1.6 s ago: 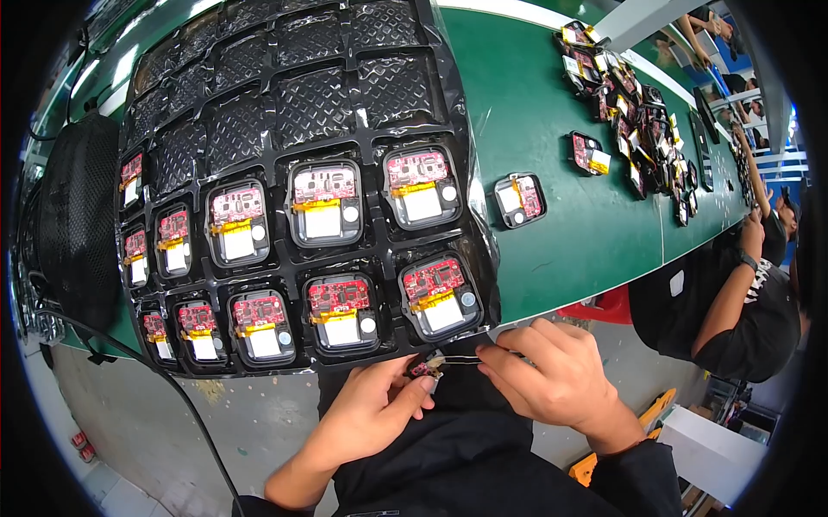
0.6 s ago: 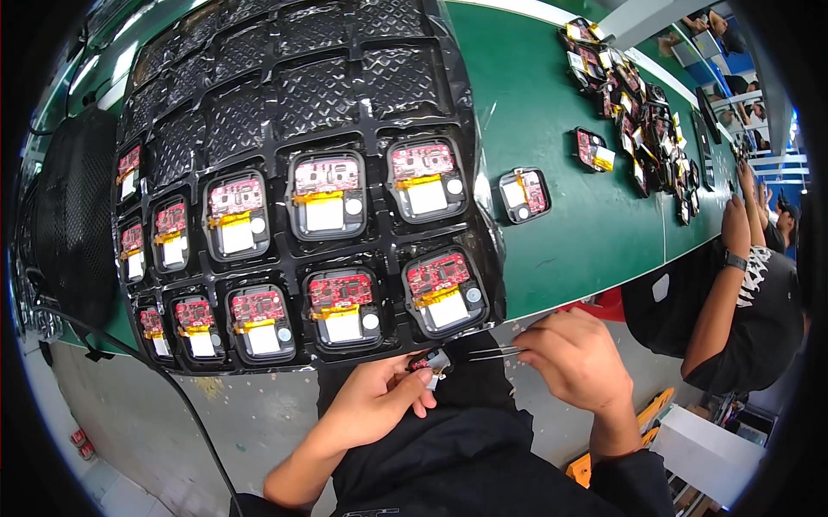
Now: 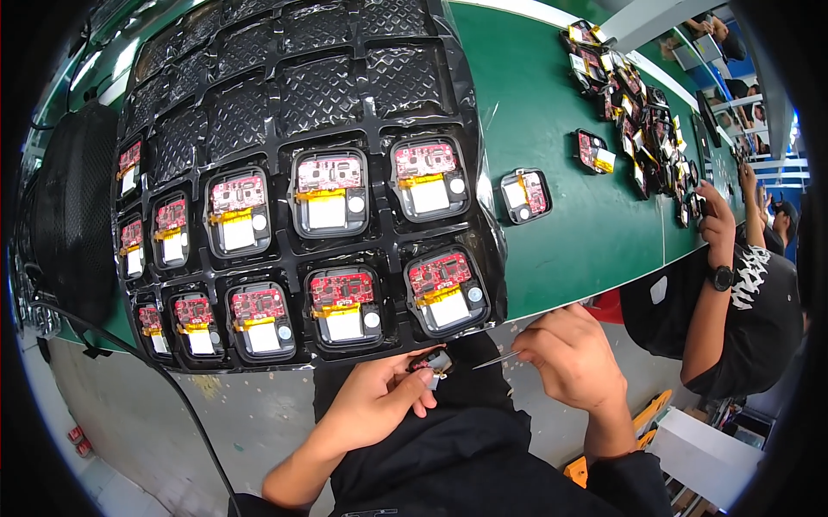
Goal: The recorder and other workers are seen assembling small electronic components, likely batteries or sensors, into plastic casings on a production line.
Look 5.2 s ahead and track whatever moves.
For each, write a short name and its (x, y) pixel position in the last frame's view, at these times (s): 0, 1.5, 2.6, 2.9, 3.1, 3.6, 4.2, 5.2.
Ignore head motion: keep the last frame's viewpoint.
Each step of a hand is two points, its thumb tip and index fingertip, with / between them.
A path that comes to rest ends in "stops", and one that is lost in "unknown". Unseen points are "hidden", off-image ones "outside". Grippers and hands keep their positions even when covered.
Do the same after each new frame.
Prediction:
metal tweezers: (502, 358) (517, 339) (481, 363) (476, 368) (478, 358) stops
left hand: (429, 373)/(439, 346) (418, 348)/(439, 333) (435, 361)/(438, 335) (432, 362)/(435, 336) (428, 363)/(433, 333) (433, 370)/(442, 334) (432, 373)/(440, 335) (432, 381)/(441, 333)
right hand: (530, 357)/(520, 348) (511, 350)/(507, 326) (455, 365)/(461, 348) (459, 370)/(458, 349) (464, 364)/(460, 344) (464, 357)/(459, 343) (465, 361)/(453, 348) (461, 364)/(455, 344)

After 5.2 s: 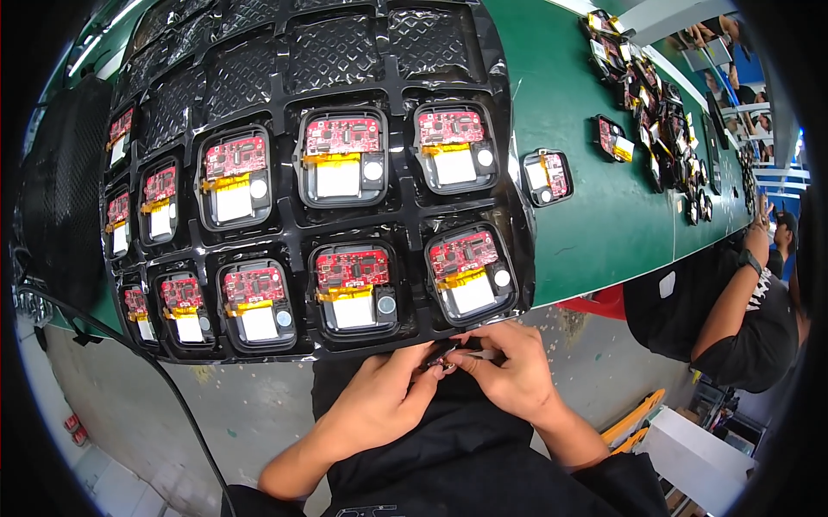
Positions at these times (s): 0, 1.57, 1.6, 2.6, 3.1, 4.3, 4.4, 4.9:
metal tweezers: (479, 353) (624, 253) (628, 268) (532, 457) (529, 464) (482, 459) (481, 460) (503, 357)
black casing with red circuit board and battery: (440, 355) (548, 218) stops
black casing with red circuit board and battery: (612, 138) (620, 201) (622, 211) (503, 408) (496, 409) (485, 365) (482, 366) (465, 360)
left hand: (436, 372)/(447, 322) (467, 400)/(483, 355) (467, 401)/(483, 357) (493, 419)/(502, 372) (491, 419)/(501, 376) (472, 372)/(483, 338) (479, 376)/(486, 339) (462, 371)/(460, 324)
right hand: (465, 355)/(460, 334) (590, 218)/(625, 201) (590, 228)/(629, 209) (501, 424)/(516, 389) (495, 426)/(511, 394) (490, 407)/(472, 403) (483, 410)/(468, 407) (517, 370)/(529, 345)

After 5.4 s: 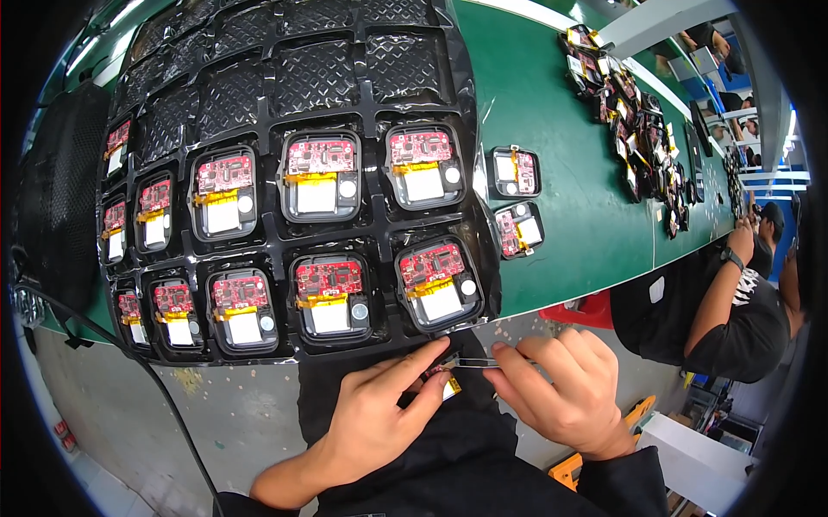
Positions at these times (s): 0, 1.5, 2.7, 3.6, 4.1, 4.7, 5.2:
metal tweezers: (479, 363) (465, 368) (520, 362) (486, 393) (481, 385) (491, 380) (490, 375)
black casing with red circuit board and battery: (440, 370) (439, 377) (426, 364) (439, 360) (432, 356) stops
left hand: (441, 380)/(444, 338) (440, 386)/(443, 348) (431, 380)/(428, 337) (438, 374)/(443, 337) (425, 363)/(437, 329) (426, 364)/(438, 329) (431, 368)/(438, 333)
right hand: (499, 371)/(508, 348) (488, 370)/(496, 357) (506, 359)/(535, 343) (462, 355)/(477, 352) (458, 354)/(468, 350) (454, 349)/(464, 344) (445, 347)/(457, 348)

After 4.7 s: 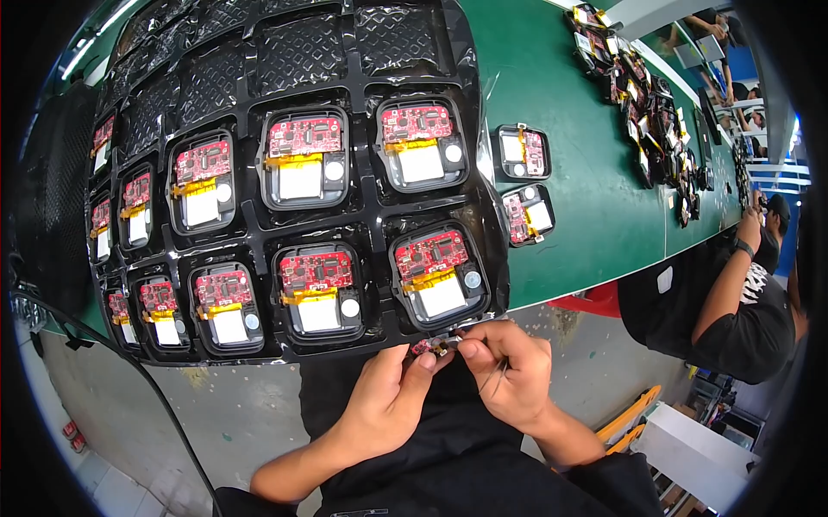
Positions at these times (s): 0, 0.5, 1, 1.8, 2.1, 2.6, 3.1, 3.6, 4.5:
metal tweezers: (497, 374) (496, 368) (495, 360) (498, 358) (492, 370) (509, 397) (590, 185) (592, 135) (602, 449)
black casing with red circuit board and battery: (436, 345) (433, 348) (429, 348) (443, 354) (445, 364) (471, 382) (587, 163) (575, 151) (575, 151)
black casing with red circuit board and battery: hidden hidden hidden hidden (611, 87) (611, 87) (611, 87) (593, 100) (587, 391)
left hand: (429, 356)/(442, 320) (434, 360)/(441, 324) (431, 362)/(432, 326) (437, 373)/(434, 315) (428, 379)/(434, 318) (456, 395)/(456, 332) (469, 410)/(482, 349) (461, 394)/(467, 343) (472, 431)/(486, 380)
right hand: (459, 340)/(468, 335) (449, 339)/(461, 340) (443, 344)/(451, 334) (441, 356)/(445, 340) (458, 365)/(454, 339) (481, 374)/(479, 356) (580, 188)/(598, 154) (586, 138)/(595, 113) (537, 400)/(587, 335)

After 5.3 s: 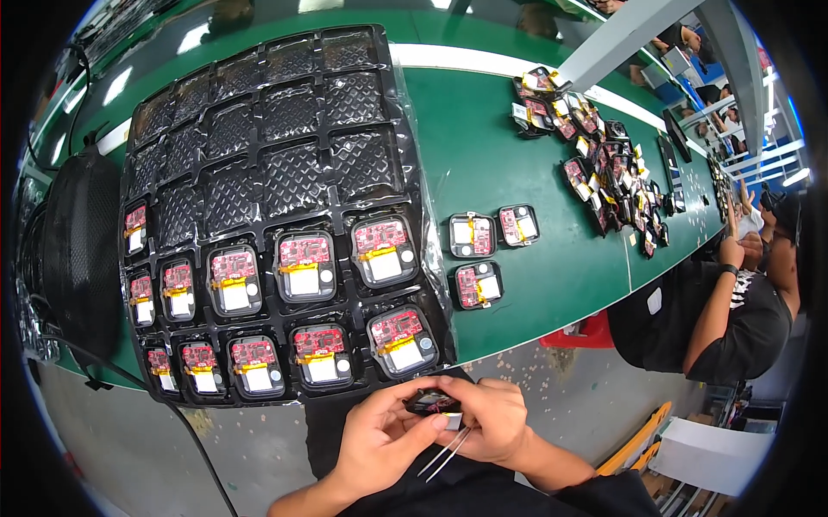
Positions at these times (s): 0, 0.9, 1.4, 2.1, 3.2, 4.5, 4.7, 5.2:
metal tweezers: (448, 451) (457, 391) (448, 390) (456, 397) (450, 396) (512, 374) (508, 369) (500, 359)
right hand: (426, 421)/(441, 380) (471, 397)/(484, 386) (465, 393)/(479, 384) (467, 397)/(484, 387) (466, 394)/(484, 382) (508, 381)/(532, 370) (524, 365)/(524, 352) (506, 366)/(504, 351)

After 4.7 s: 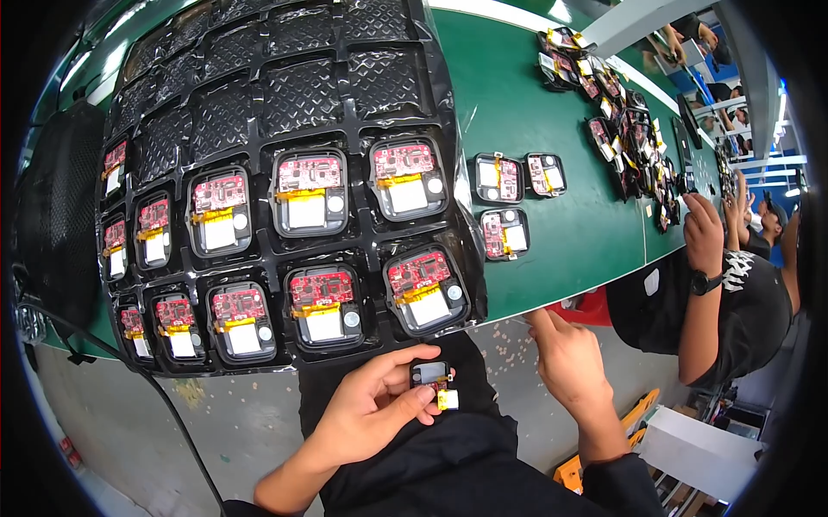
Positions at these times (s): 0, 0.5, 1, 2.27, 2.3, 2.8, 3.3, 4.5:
metal tweezers: (519, 337) (508, 326) (480, 362) (469, 378) (469, 378) (479, 365) (461, 399) (572, 93)
black casing with red circuit board and battery: (431, 379) (425, 375) (431, 370) (435, 370) (435, 370) (439, 368) (450, 381) (481, 138)
left hand: (428, 390)/(434, 352) (428, 388)/(427, 348) (434, 386)/(431, 347) (440, 387)/(439, 342) (440, 388)/(439, 343) (439, 384)/(445, 337) (437, 391)/(446, 329) (457, 402)/(463, 371)
right hand: (533, 334)/(534, 320) (514, 334)/(512, 318) (461, 379)/(454, 381) (459, 370)/(452, 359) (459, 370)/(451, 359) (449, 369)/(448, 348) (462, 380)/(456, 370) (553, 106)/(568, 94)

